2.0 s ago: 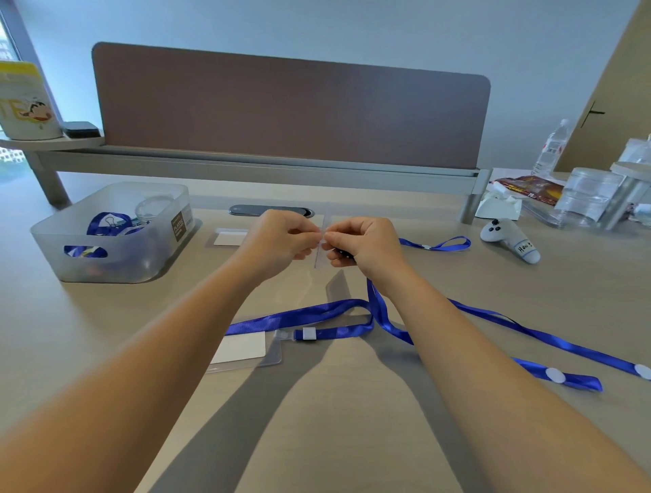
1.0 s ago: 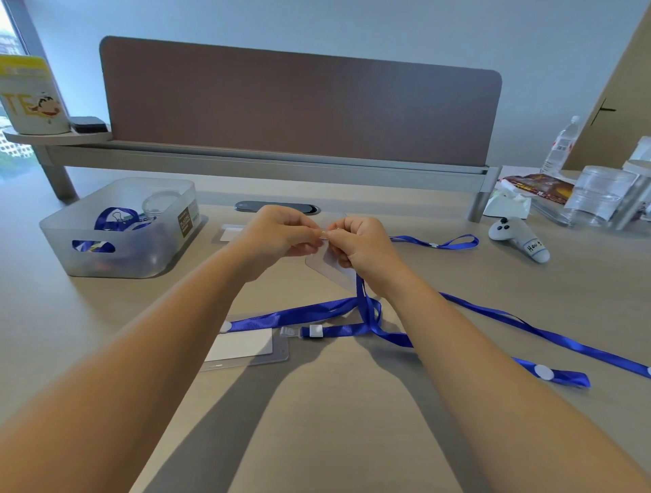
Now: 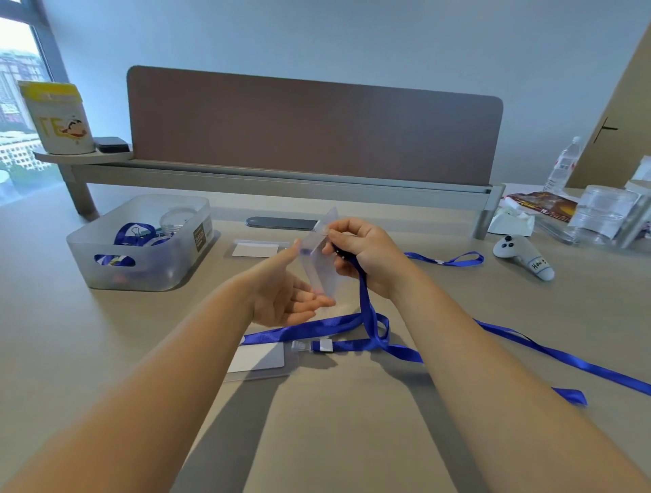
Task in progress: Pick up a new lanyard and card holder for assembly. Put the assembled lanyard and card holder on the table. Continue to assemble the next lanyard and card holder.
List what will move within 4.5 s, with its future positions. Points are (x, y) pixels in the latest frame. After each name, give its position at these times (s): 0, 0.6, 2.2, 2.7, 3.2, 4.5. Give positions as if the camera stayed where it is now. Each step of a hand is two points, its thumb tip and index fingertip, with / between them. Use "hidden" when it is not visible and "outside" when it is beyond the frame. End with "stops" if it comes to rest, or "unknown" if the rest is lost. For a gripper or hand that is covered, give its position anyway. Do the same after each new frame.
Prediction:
clear card holder with white card: (318, 260) (248, 229) (237, 239) (241, 252) (247, 266) (247, 266)
blue lanyard with black buckle: (370, 320) (352, 257) (384, 234) (393, 262) (399, 261) (399, 261)
clear card holder with white card: (256, 357) (256, 357) (256, 357) (256, 357) (256, 357) (263, 294)
blue lanyard with white buckle: (323, 327) (323, 327) (323, 327) (323, 327) (323, 327) (328, 349)
left hand: (304, 239)/(331, 298) (262, 247)/(256, 245) (252, 248)/(249, 248) unknown
right hand: (325, 231)/(320, 236) (371, 255)/(373, 255) (422, 228)/(417, 223) (420, 255)/(420, 262) (377, 259)/(370, 260) (291, 308)/(294, 305)

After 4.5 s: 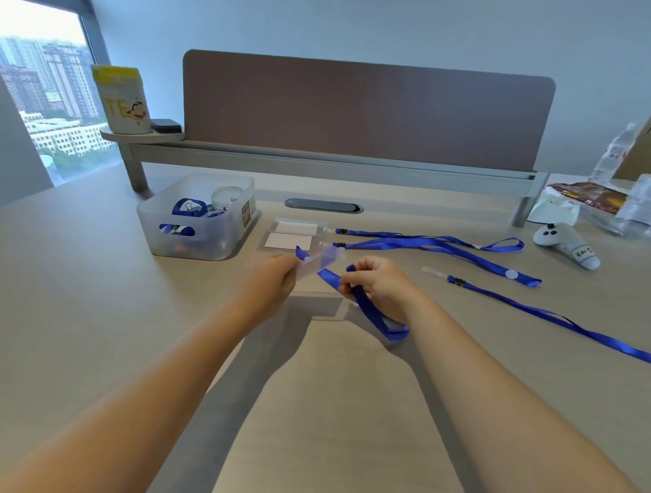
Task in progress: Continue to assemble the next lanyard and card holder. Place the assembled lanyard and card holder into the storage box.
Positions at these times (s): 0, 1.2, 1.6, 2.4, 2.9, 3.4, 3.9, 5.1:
clear card holder with white card: (314, 263) (327, 255) (300, 276) (304, 262) (300, 220) (276, 235) (259, 243) (107, 204)
blue lanyard with white buckle: (374, 316) (355, 304) (339, 307) (339, 300) (326, 307) (341, 298) (309, 272) (190, 172)
left hand: (294, 260)/(300, 265) (303, 245)/(302, 235) (290, 260)/(292, 245) (302, 205)/(308, 205) (287, 213)/(290, 205) (268, 230)/(271, 221) (246, 238)/(248, 230) (86, 177)/(92, 171)
right hand: (339, 278)/(343, 274) (328, 225)/(316, 230) (315, 225)/(307, 239) (311, 213)/(300, 226) (318, 221)/(315, 231) (318, 262)/(319, 270) (318, 282)/(318, 278) (194, 130)/(196, 137)

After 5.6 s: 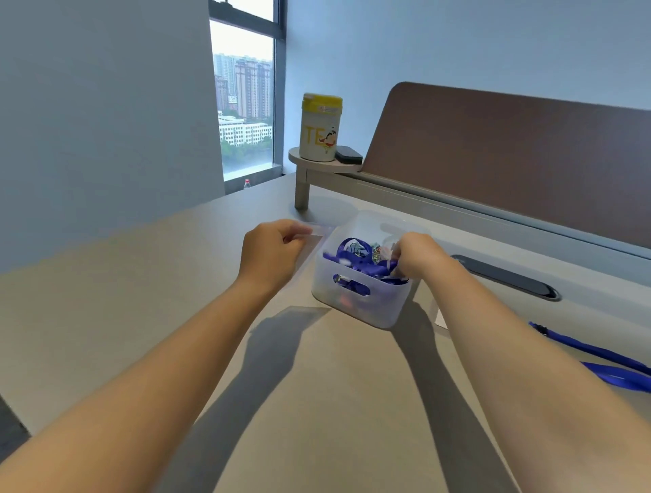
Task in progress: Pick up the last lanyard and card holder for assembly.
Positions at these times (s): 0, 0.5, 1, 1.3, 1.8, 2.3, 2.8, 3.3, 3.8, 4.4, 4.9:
clear card holder with white card: (308, 244) (412, 261) outside outside outside outside outside outside outside outside outside
blue lanyard with white buckle: (372, 267) (393, 272) stops
left hand: (302, 227)/(306, 219) (406, 253)/(408, 243) outside outside outside outside outside (619, 405)/outside outside outside outside
right hand: (393, 273)/(393, 263) (494, 286)/(487, 276) outside outside outside outside outside outside outside outside outside

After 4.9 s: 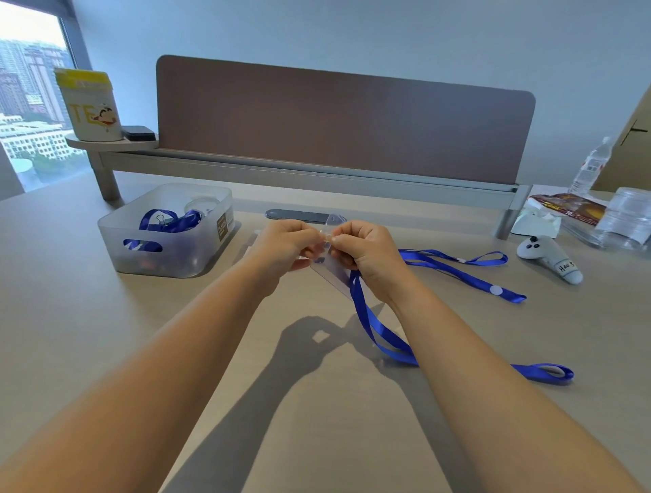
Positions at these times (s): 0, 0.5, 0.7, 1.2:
clear card holder with white card: (335, 264) (313, 242) (270, 234) (273, 213)
blue lanyard with black buckle: (387, 338) (391, 350) (410, 336) (425, 318)
left hand: (327, 228)/(329, 240) (301, 240)/(321, 265) (279, 236)/(288, 247) (282, 216)/(288, 227)
right hand: (331, 238)/(327, 245) (320, 249)/(323, 243) (356, 263)/(351, 249) (382, 253)/(366, 268)

